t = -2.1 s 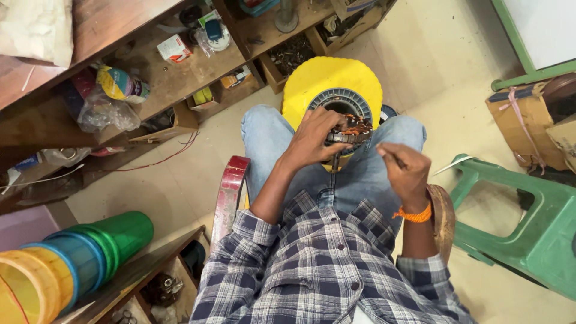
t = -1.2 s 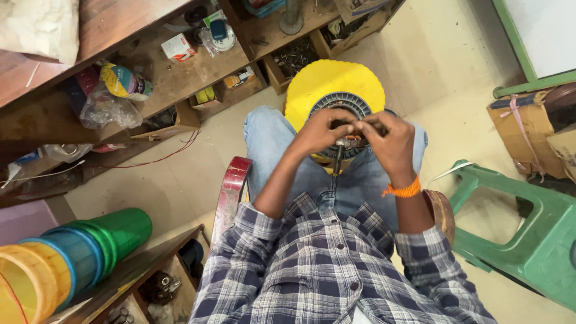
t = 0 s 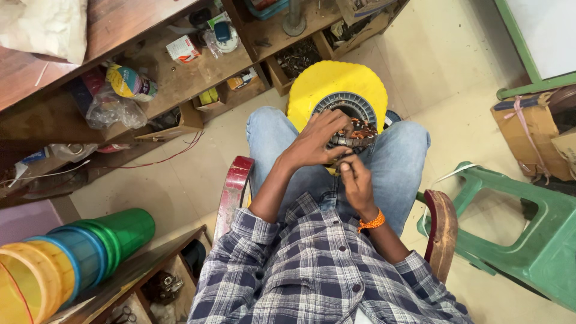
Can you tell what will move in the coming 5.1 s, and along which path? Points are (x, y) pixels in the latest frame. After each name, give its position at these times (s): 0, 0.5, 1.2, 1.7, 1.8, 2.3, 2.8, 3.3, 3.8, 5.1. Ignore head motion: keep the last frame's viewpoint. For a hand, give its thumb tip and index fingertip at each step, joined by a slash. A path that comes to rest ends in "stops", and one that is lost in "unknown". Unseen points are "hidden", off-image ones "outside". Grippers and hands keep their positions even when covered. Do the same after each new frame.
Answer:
thin dark wire-guide tool: (352, 168) (397, 162) (374, 126) (351, 161) (353, 160) (375, 168) (374, 130) (369, 142) (361, 170) (363, 152)
left hand: (346, 153)/(346, 133) (344, 149)/(343, 134) (358, 128)/(362, 121) (339, 134)/(345, 131) (338, 134)/(346, 131) (350, 152)/(354, 131) (354, 147)/(353, 127) (343, 135)/(350, 131) (345, 153)/(351, 128) (343, 135)/(348, 130)
right hand: (345, 164)/(339, 168) (382, 155)/(382, 151) (358, 120)/(364, 118) (342, 152)/(346, 154) (344, 152)/(346, 155) (364, 158)/(366, 157) (360, 123)/(364, 120) (356, 136)/(360, 134) (351, 162)/(355, 165) (351, 145)/(354, 139)

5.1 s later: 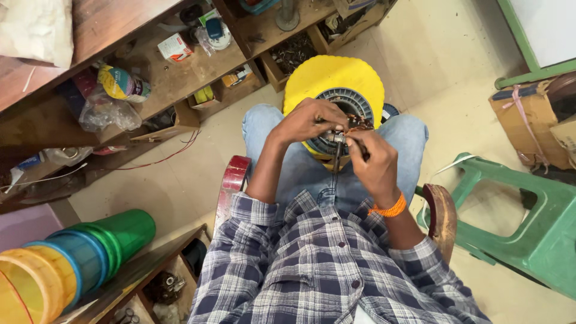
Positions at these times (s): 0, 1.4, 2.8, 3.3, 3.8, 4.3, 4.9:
thin dark wire-guide tool: (361, 148) (388, 130) (353, 165) (396, 152) (369, 116) (358, 146) (341, 158)
left hand: (340, 131)/(346, 126) (348, 146)/(353, 126) (343, 134)/(346, 128) (347, 147)/(349, 126) (359, 127)/(353, 108) (335, 128)/(343, 122) (332, 128)/(336, 123)
right hand: (349, 141)/(352, 135) (371, 122)/(376, 119) (342, 157)/(344, 155) (379, 144)/(382, 140) (356, 111)/(359, 106) (346, 141)/(350, 139) (332, 151)/(334, 152)

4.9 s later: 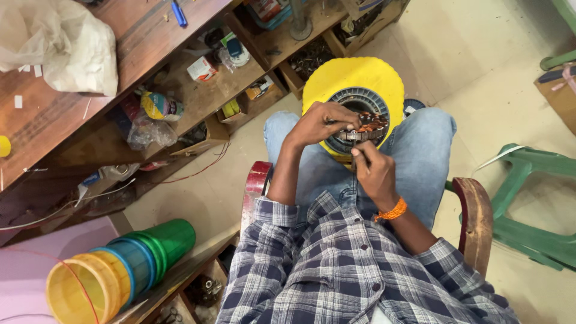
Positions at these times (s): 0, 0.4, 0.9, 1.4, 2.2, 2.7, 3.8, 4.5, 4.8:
thin dark wire-guide tool: (364, 157) (403, 158) (385, 119) (374, 141) (411, 154) (384, 113) (390, 163) (390, 110) (385, 111)
left hand: (351, 128)/(356, 123) (364, 146)/(365, 125) (371, 141)/(366, 118) (352, 130)/(355, 124) (368, 143)/(370, 122) (369, 139)/(365, 114) (365, 147)/(369, 123) (370, 140)/(367, 116) (372, 115)/(375, 104)
right hand: (354, 151)/(357, 152) (389, 150)/(391, 147) (369, 113)/(372, 111) (362, 135)/(366, 133) (397, 147)/(396, 143) (369, 108)/(372, 105) (379, 155)/(378, 152) (375, 108)/(378, 105) (368, 110)/(377, 106)

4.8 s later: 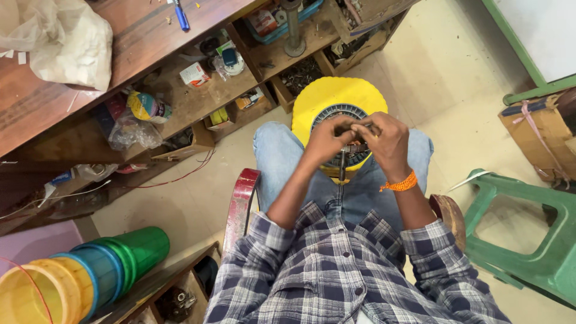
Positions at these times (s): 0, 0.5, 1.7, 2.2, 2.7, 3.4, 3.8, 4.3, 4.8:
thin dark wire-guide tool: (370, 129) (358, 167) (372, 129) (357, 140) (358, 167) (378, 145) (375, 129) (373, 131) (364, 161)
left hand: (358, 132)/(360, 122) (340, 140)/(345, 138) (354, 138)/(348, 123) (342, 141)/(348, 137) (340, 152)/(346, 137) (352, 159)/(349, 134) (357, 148)/(352, 128) (355, 136)/(355, 126) (343, 141)/(349, 138)
right hand: (354, 127)/(363, 124) (348, 157)/(349, 155) (358, 126)/(363, 122) (344, 137)/(353, 135) (349, 162)/(351, 160) (362, 138)/(365, 134) (360, 125)/(365, 121) (360, 125)/(367, 125) (352, 156)/(356, 153)

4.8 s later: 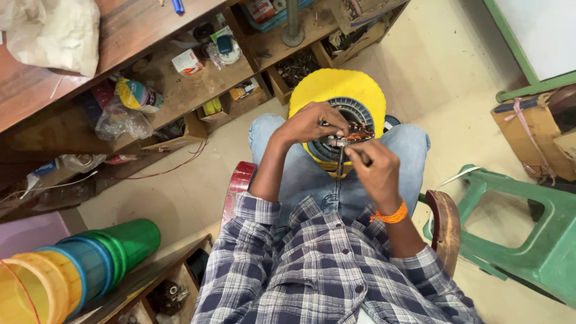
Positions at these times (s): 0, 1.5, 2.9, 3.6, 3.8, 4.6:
thin dark wire-guide tool: (362, 156) (369, 128) (354, 168) (385, 146) (381, 136) (365, 153)
left hand: (340, 135)/(346, 132) (355, 128)/(358, 123) (344, 135)/(349, 130) (352, 153)/(351, 134) (354, 152)/(353, 133) (338, 136)/(343, 130)
right hand: (349, 151)/(353, 148) (355, 125)/(361, 122) (346, 158)/(345, 155) (368, 137)/(371, 131) (365, 128)/(367, 123) (352, 147)/(355, 141)

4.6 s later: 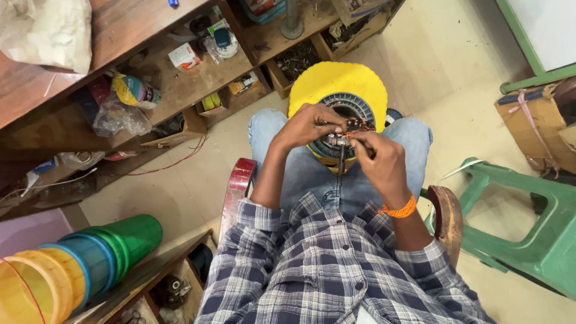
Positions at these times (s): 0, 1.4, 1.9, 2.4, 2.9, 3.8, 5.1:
thin dark wire-guide tool: (366, 148) (374, 122) (363, 157) (357, 165) (390, 153) (372, 141) (394, 150)
left hand: (339, 131)/(344, 125) (363, 134)/(353, 121) (344, 133)/(348, 129) (347, 135)/(349, 129) (355, 149)/(355, 126) (344, 131)/(349, 125) (352, 149)/(352, 126)
right hand: (354, 142)/(356, 136) (358, 115)/(362, 112) (352, 149)/(355, 147) (346, 157)/(348, 155) (374, 148)/(374, 141) (358, 136)/(361, 132) (377, 142)/(382, 140)

